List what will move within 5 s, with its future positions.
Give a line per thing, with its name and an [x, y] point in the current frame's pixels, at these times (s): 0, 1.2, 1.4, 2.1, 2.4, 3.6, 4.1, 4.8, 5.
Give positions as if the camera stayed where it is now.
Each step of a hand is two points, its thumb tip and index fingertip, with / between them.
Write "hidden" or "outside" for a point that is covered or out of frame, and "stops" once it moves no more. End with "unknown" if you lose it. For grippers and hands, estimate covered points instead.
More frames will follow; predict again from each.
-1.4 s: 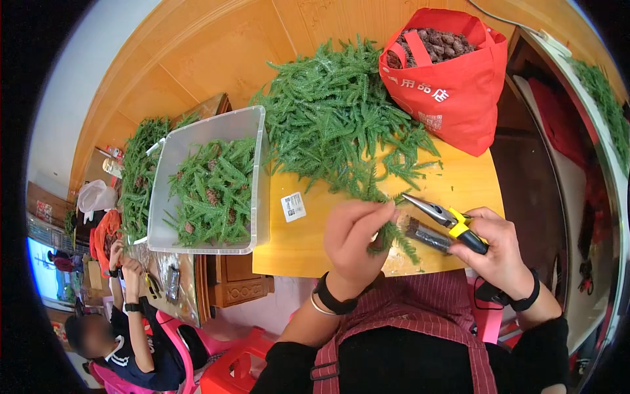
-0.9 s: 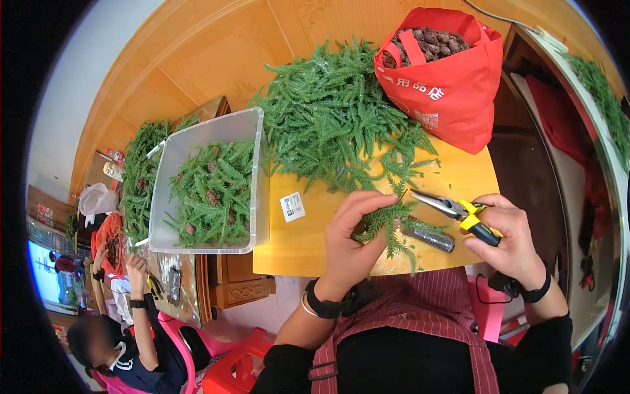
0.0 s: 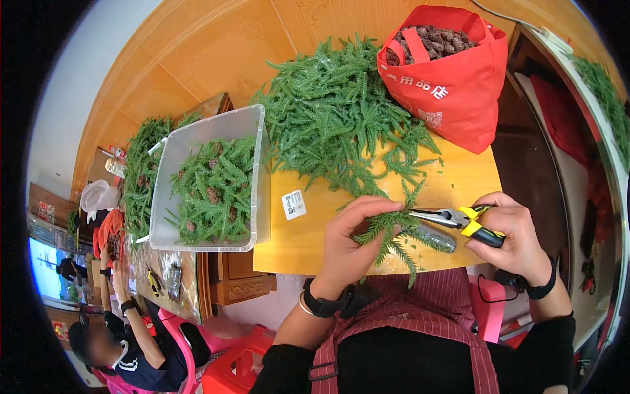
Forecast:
yellow and black needle-nose pliers: [465, 221] [468, 232] [469, 237] [478, 264] [467, 263] [462, 214] stops
green fir sprig with pine cone: [394, 223] [394, 232] [395, 235] [409, 260] [401, 248] [394, 230] [394, 231] stops
left hand: [395, 230]/[398, 206] [396, 233]/[398, 219] [392, 238]/[401, 225] [410, 252]/[418, 252] [408, 246]/[410, 241] [405, 232]/[404, 216] stops
right hand: [471, 247]/[483, 233] [472, 257]/[493, 241] [477, 263]/[499, 243] [494, 267]/[504, 278] [494, 269]/[493, 293] [472, 239]/[483, 220] [473, 234]/[488, 223] [471, 237]/[484, 221] [470, 240]/[483, 223]

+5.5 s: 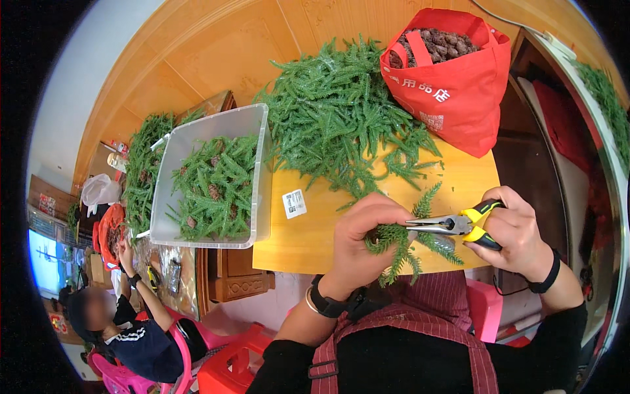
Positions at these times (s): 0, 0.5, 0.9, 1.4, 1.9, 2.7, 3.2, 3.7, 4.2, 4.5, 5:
yellow and black needle-nose pliers: [467, 225] [466, 219] [470, 217] [471, 220] [468, 219] [462, 218] [467, 218] [464, 221] [474, 192] [466, 191] [455, 197]
green fir sprig with pine cone: [400, 235] [399, 232] [399, 234] [398, 237] [398, 234] [400, 230] [402, 233] [398, 232] [396, 220] [386, 210] [216, 171]
left hand: [411, 236]/[408, 223] [406, 236]/[406, 219] [406, 237]/[407, 220] [407, 243]/[410, 228] [406, 238]/[409, 223] [402, 233]/[409, 214] [408, 236]/[412, 220] [410, 237]/[407, 220] [388, 216]/[389, 191] [368, 199]/[379, 180] [194, 181]/[187, 174]
right hand: [471, 242]/[489, 232] [472, 240]/[480, 220] [478, 235]/[493, 218] [480, 231]/[501, 219] [477, 234]/[494, 222] [465, 241]/[479, 224] [469, 238]/[485, 224] [464, 243]/[477, 227] [482, 213]/[491, 214] [472, 211]/[481, 205] [472, 230]/[477, 216]

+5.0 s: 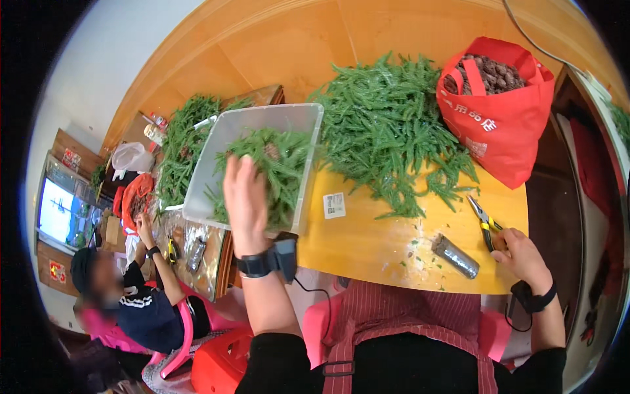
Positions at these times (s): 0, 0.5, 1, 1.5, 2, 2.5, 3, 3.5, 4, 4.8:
yellow and black needle-nose pliers: [486, 223] [487, 217] [485, 210] hidden hidden hidden [502, 214] stops
green fir sprig: [402, 201] [407, 201] [413, 210] [442, 216] [447, 221] [456, 233] [449, 233] [439, 231] [447, 228] [447, 230]
left hand: [248, 162]/[238, 155] [392, 205]/[398, 193] [396, 220]/[399, 210] [426, 216]/[434, 213] [443, 223]/[444, 198] [451, 239]/[458, 199] [444, 225]/[442, 215] [439, 217]/[439, 202] [443, 241]/[450, 205] [411, 195]/[429, 199]
right hand: [497, 256]/[503, 243] [488, 260]/[491, 244] [475, 238]/[476, 223] [464, 215]/[461, 195] [461, 222]/[468, 205] [467, 223]/[467, 207] [464, 230]/[466, 214] [453, 238]/[456, 215] [462, 224]/[465, 206] [467, 222]/[470, 206]

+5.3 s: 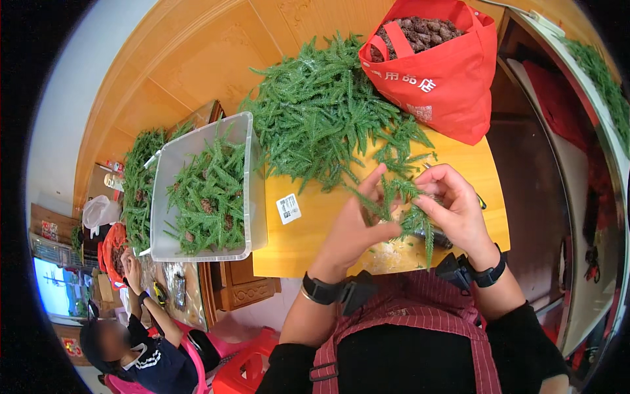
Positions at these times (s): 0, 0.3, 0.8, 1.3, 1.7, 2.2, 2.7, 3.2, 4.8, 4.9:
green fir sprig: [403, 204] [401, 208] [405, 209] [400, 213] [407, 217] [406, 214] [407, 217] [399, 218] [402, 221] [402, 222]
left hand: [394, 202]/[389, 168] [389, 193]/[394, 184] [387, 192]/[389, 185] [399, 207]/[393, 195] [401, 214]/[395, 203] [395, 205]/[392, 200] [390, 205]/[387, 201] [394, 203]/[387, 207] [397, 205]/[394, 206] [395, 204]/[393, 204]
right hand: [419, 200]/[419, 181] [427, 187]/[419, 183] [419, 215]/[402, 202] [438, 197]/[444, 173] [421, 203]/[422, 191] [423, 201]/[419, 191] [415, 213]/[422, 203] [409, 219]/[415, 208] [422, 197]/[417, 193] [418, 205]/[415, 198]

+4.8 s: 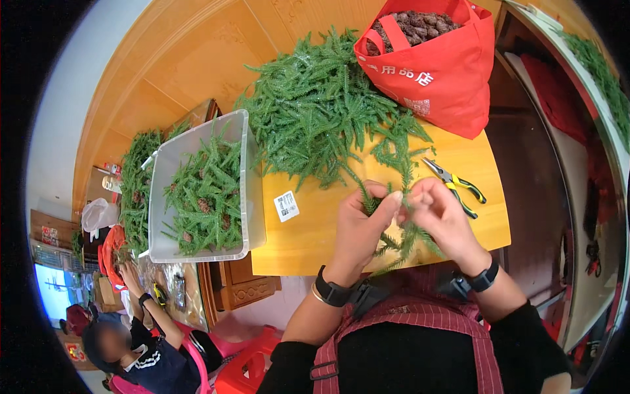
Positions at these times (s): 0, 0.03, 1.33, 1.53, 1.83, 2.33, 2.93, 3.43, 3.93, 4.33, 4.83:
green fir sprig: [402, 217] [402, 217] [408, 217] [411, 214] [410, 216] [407, 216] [408, 216] [410, 216] [408, 224] stops
left hand: [396, 200]/[393, 201] [394, 199]/[391, 200] [395, 201]/[392, 193] [399, 204]/[396, 196] [400, 208]/[393, 199] [398, 202]/[395, 198] [398, 203]/[395, 195] [398, 201]/[398, 193] [399, 211]/[396, 203] [409, 217]/[404, 207] [407, 213]/[403, 206]
right hand: [421, 192]/[416, 187] [418, 200]/[414, 193] [415, 203]/[408, 181] [417, 198]/[415, 183] [415, 201]/[413, 185] [411, 212]/[412, 193] [416, 209]/[406, 185] [418, 204]/[407, 187] [422, 206]/[413, 204] [418, 219]/[417, 217] [418, 221]/[433, 213]

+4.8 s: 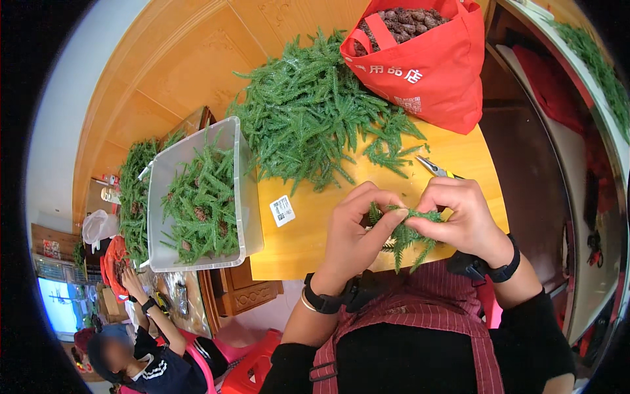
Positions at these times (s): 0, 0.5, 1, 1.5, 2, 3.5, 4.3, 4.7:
green fir sprig: [406, 226] [394, 218] [399, 221] [400, 224] [396, 221] [403, 222] [407, 225] [401, 221]
left hand: [400, 214]/[396, 207] [389, 201]/[387, 194] [381, 212]/[380, 207] [393, 217]/[390, 213] [386, 213]/[383, 210] [393, 203]/[393, 200] [397, 216]/[397, 208] [393, 205]/[391, 199]
right hand: [412, 221]/[427, 213] [407, 201]/[417, 197] [413, 213]/[416, 210] [411, 218]/[410, 217] [401, 215]/[396, 208] [418, 206]/[409, 199] [411, 232]/[410, 215] [412, 209]/[418, 201]

